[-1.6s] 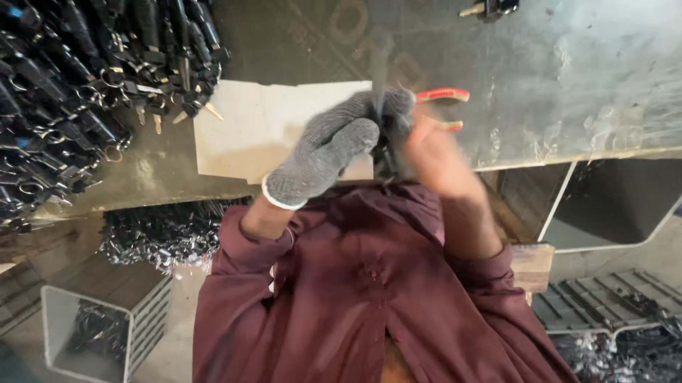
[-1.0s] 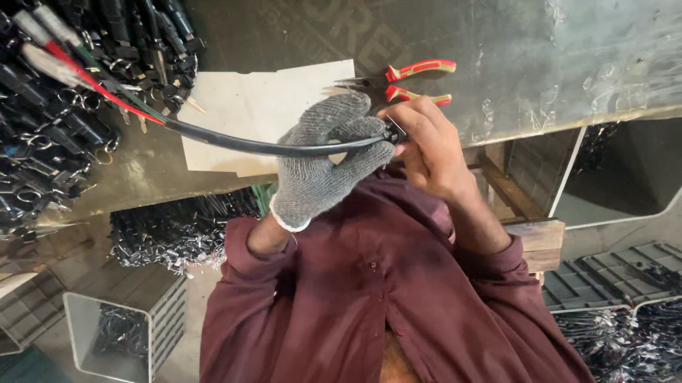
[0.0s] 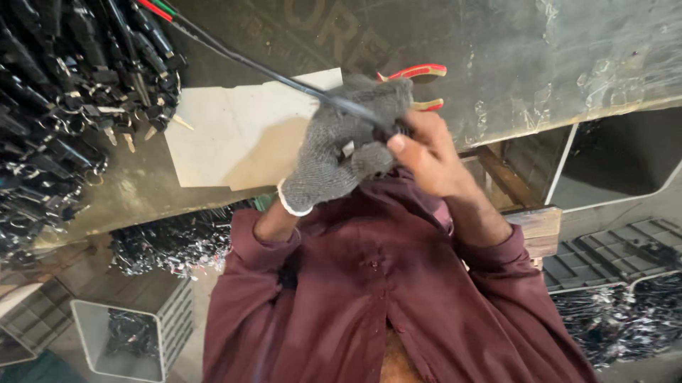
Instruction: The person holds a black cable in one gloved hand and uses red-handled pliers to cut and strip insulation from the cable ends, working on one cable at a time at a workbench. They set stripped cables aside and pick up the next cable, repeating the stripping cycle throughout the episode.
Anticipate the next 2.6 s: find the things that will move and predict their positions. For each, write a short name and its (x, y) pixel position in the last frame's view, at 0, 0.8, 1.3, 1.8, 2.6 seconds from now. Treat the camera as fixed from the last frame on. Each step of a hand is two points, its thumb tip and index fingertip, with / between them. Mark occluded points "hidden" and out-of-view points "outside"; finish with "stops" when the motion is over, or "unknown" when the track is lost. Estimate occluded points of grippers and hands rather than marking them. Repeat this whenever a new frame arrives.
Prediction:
red-handled pliers: (408, 88) (408, 88) (461, 62) (389, 107) (390, 117)
black cable with lock barrel: (328, 99) (345, 65) (382, 88) (393, 75) (376, 79)
left hand: (394, 154)/(392, 110) (359, 107)/(359, 73) (353, 118)/(366, 95) (335, 119)/(336, 74) (339, 128)/(333, 83)
right hand: (391, 138)/(379, 128) (370, 123)/(391, 71) (415, 94)/(418, 70) (355, 105)/(385, 88) (377, 127)/(395, 110)

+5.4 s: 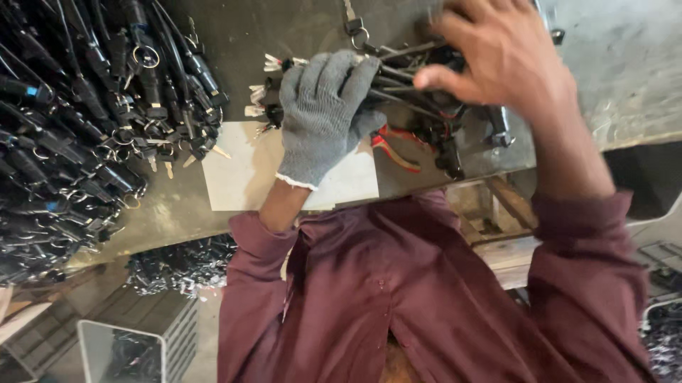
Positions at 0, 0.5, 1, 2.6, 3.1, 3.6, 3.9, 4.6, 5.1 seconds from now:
black cable with lock barrel: hidden hidden hidden hidden hidden hidden hidden (517, 163) (333, 291)
left hand: (380, 121)/(369, 63) (332, 96)/(302, 40) (171, 73)/(127, 38) (416, 43)/outside (422, 113)/(413, 28) (416, 93)/(411, 24) (397, 149)/(398, 108) (393, 204)/(402, 190) (356, 197)/(364, 180)
right hand: (413, 82)/(437, 24) (389, 122)/(415, 43) (386, 121)/(398, 54) (376, 125)/(401, 61) (411, 119)/(457, 58) (451, 89)/(464, 72) (478, 82)/(494, 81) (496, 211)/(472, 192) (356, 280)/(354, 265)

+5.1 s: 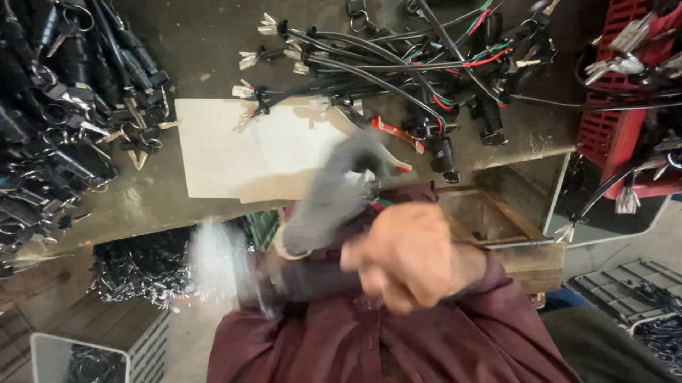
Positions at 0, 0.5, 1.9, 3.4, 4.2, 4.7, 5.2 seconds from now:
black cable with lock barrel: (320, 279) (341, 178) (287, 163) (311, 161) (334, 140) (279, 122) (308, 115)
bunch of black cables with white connectors: (410, 66) (410, 66) (410, 66) (410, 66) (410, 66) (410, 66) (418, 43)
left hand: (347, 179)/(356, 164) (333, 204)/(349, 184) (370, 185)/(360, 164) (372, 192)/(381, 150) (373, 189)/(371, 180) (297, 155)/(306, 138) (317, 155)/(324, 144)
right hand: (346, 264)/(344, 248) (391, 200)/(377, 176) (370, 172)/(373, 145) (375, 180)/(360, 169) (387, 191)/(355, 164) (356, 168)/(379, 127) (406, 58)/(436, 12)

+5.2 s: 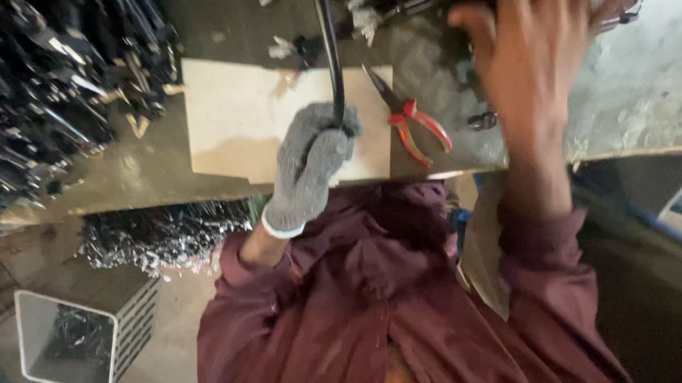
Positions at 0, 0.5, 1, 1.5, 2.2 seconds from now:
red-handled pliers: (405, 115) (471, 124) (419, 156) (412, 156) (410, 158)
black cable with lock barrel: (337, 90) (406, 100) (420, 129) (400, 123) (413, 123)
bunch of black cables with white connectors: (485, 16) (518, 35) stops
left hand: (343, 138)/(351, 125) (356, 157)/(381, 123) (374, 195)/(373, 134) (387, 181)/(367, 124) (381, 184)/(368, 124)
right hand: (457, 34)/outside (442, 150)/(454, 115) (386, 150)/(409, 130) (392, 160)/(403, 136) (383, 168)/(403, 146)

